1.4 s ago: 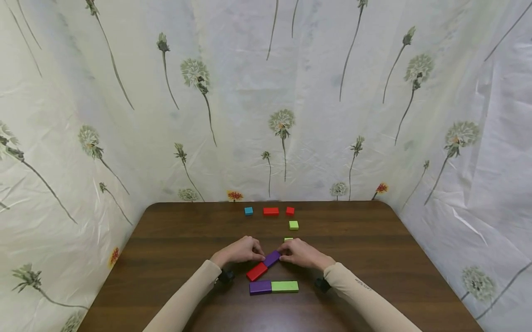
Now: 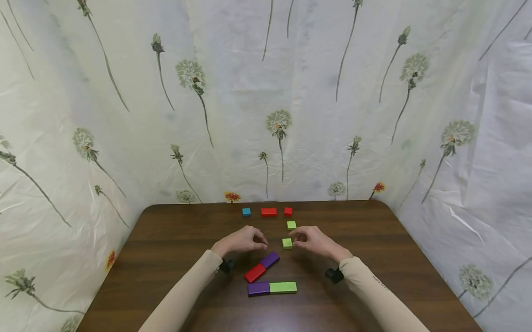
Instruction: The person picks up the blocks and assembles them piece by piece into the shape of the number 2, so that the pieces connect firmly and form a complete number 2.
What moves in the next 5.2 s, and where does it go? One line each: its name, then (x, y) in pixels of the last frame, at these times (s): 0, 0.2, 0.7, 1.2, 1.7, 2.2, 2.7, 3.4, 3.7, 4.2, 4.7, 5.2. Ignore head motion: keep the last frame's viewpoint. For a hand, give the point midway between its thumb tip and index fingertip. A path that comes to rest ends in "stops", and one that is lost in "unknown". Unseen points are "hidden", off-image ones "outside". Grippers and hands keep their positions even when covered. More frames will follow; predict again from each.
left hand: (277, 244) (279, 239) (286, 228) (289, 223) (288, 225) (289, 231) (290, 233) (293, 236) stops
right hand: (301, 238) (303, 233) (309, 223) (312, 219) (312, 222) (308, 230) (304, 236) (300, 241) stops

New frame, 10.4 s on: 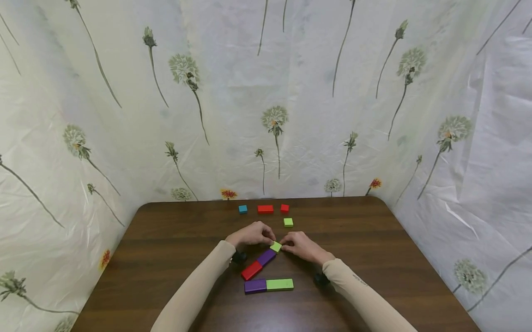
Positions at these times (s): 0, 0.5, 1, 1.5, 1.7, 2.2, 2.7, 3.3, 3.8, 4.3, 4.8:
left hand: (284, 240) (284, 240) (284, 239) (283, 236) (282, 235) (282, 228) (283, 226) (284, 223) (286, 218) (290, 217) (292, 219)
right hand: (290, 243) (289, 244) (290, 244) (295, 240) (297, 236) (302, 227) (306, 226) (309, 221) (308, 217) (305, 215) (304, 218)

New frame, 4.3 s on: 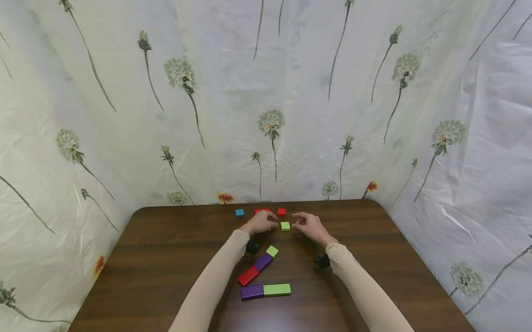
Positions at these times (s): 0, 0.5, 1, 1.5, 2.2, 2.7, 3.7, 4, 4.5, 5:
small lime green square block: (285, 226) (285, 226) (285, 226) (285, 227) (285, 229) (286, 229) (285, 231) (284, 231) (283, 233) (282, 237)
right hand: (302, 218) (301, 221) (298, 221) (297, 224) (298, 227) (299, 227) (298, 228) (297, 229) (295, 230) (295, 234)

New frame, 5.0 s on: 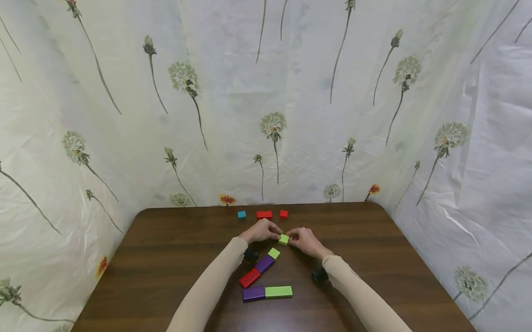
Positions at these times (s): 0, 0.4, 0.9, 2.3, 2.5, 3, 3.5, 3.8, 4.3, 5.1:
small lime green square block: (283, 239) (282, 243) (282, 243) (279, 245) (278, 245) stops
left hand: (291, 233) (290, 237) (288, 238) (286, 239) (285, 239) (284, 239) stops
right hand: (297, 236) (295, 239) (294, 241) (291, 243) (289, 244) stops

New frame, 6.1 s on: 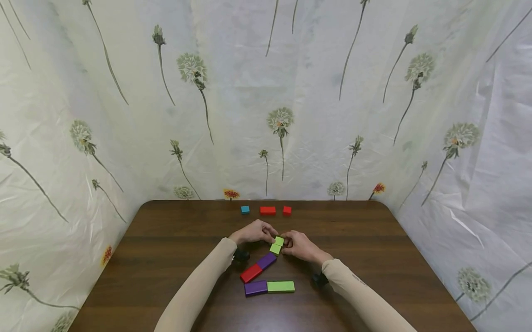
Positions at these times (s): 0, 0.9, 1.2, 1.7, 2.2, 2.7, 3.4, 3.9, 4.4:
left hand: (286, 235) (280, 241) (280, 242) (280, 241) (278, 235) (281, 224) (281, 217) (285, 209) (287, 202)
right hand: (290, 241) (293, 256) (292, 255) (297, 250) (304, 232) (307, 222) (308, 217) (310, 209) (310, 203)

